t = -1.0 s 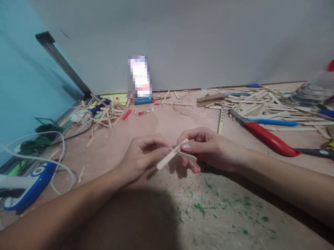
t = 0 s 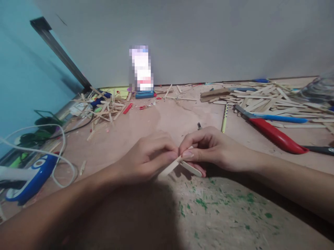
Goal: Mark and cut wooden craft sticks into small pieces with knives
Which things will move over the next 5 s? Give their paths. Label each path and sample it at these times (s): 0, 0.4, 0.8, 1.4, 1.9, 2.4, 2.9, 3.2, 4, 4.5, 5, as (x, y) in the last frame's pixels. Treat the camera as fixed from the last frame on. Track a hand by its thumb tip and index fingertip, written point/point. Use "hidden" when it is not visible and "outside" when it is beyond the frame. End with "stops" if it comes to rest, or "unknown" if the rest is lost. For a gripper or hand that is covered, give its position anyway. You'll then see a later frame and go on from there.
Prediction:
interlocked wooden craft stick assembly: (180, 160) (179, 155) (181, 158) (184, 160) (183, 148) (184, 151) (182, 149) stops
left hand: (182, 160)/(178, 164) (183, 151)/(176, 158) (188, 153)/(177, 159) (189, 161)/(180, 157) (181, 144)/(175, 145) (184, 150)/(180, 148) (187, 151)/(182, 153) (184, 150)/(180, 151) (184, 149)/(178, 150) (185, 150)/(177, 150) (186, 152)/(178, 153)
right hand: (179, 156)/(185, 164) (179, 154)/(187, 167) (177, 162)/(190, 171) (182, 161)/(193, 170) (182, 145)/(192, 157) (181, 146)/(192, 158) (179, 145)/(190, 156) (179, 143)/(193, 157) (178, 142)/(191, 156) stops

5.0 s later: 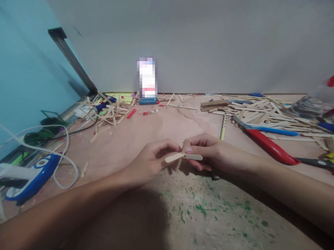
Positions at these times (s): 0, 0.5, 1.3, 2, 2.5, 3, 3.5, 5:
interlocked wooden craft stick assembly: (184, 156) (176, 141) (181, 141) (182, 143) (179, 149) (180, 152) (182, 161) (185, 165)
left hand: (190, 157)/(181, 158) (177, 139)/(171, 138) (183, 145)/(175, 147) (185, 147)/(176, 148) (177, 146)/(177, 146) (179, 147)/(175, 147) (185, 155)/(175, 159) (184, 160)/(183, 166)
right hand: (180, 149)/(192, 163) (182, 142)/(180, 132) (182, 151)/(185, 161) (186, 153)/(185, 159) (182, 155)/(186, 164) (182, 151)/(172, 145) (197, 156)/(185, 159) (182, 161)/(195, 169)

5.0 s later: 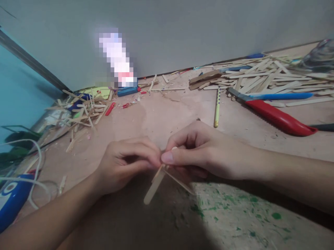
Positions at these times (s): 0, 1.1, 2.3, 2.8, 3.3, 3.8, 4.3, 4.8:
interlocked wooden craft stick assembly: (163, 171) (162, 161) (158, 163) (156, 165) (159, 163) (159, 151) (157, 136) (153, 148)
left hand: (162, 163)/(163, 171) (159, 154)/(159, 153) (159, 155)/(162, 158) (160, 158)/(162, 160) (159, 161)/(167, 165) (155, 148)/(164, 150) (150, 139)/(154, 131) (149, 141)/(150, 144)
right hand: (156, 168)/(177, 174) (157, 153)/(179, 169) (159, 160)/(179, 172) (156, 158)/(180, 173) (160, 149)/(182, 170) (160, 137)/(174, 166) (163, 127)/(170, 152) (162, 129)/(154, 123)

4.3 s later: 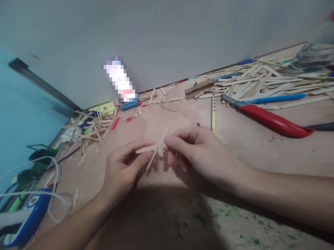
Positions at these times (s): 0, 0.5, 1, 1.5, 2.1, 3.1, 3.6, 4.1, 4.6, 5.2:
interlocked wooden craft stick assembly: (157, 148) (154, 159) (161, 177) (163, 183) (163, 190) (160, 173) (158, 155) (155, 151) (159, 150) (159, 151)
left hand: (152, 150)/(155, 143) (150, 154)/(152, 156) (164, 167)/(160, 173) (165, 170)/(161, 177) (163, 184)/(166, 191) (163, 172)/(160, 177) (158, 153)/(152, 156) (160, 151)/(152, 155) (157, 151)/(159, 165) (158, 153)/(154, 167)
right hand: (163, 139)/(169, 163) (161, 142)/(154, 137) (158, 182)/(188, 186) (160, 189)/(191, 192) (155, 194)/(173, 201) (154, 187)/(164, 183) (160, 158)/(167, 141) (142, 173)/(158, 170) (155, 167)/(162, 178) (164, 129)/(171, 146)

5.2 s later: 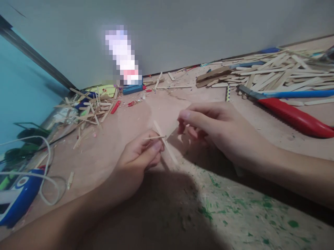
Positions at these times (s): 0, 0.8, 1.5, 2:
interlocked wooden craft stick assembly: (165, 138) (170, 149) (178, 163) (179, 166)
left hand: (163, 140)/(158, 155) (171, 149)/(161, 163) (176, 159)/(178, 174) (176, 163)/(183, 177)
right hand: (174, 113)/(181, 134) (170, 149)/(177, 150) (167, 152)/(176, 152) (166, 148)/(174, 151)

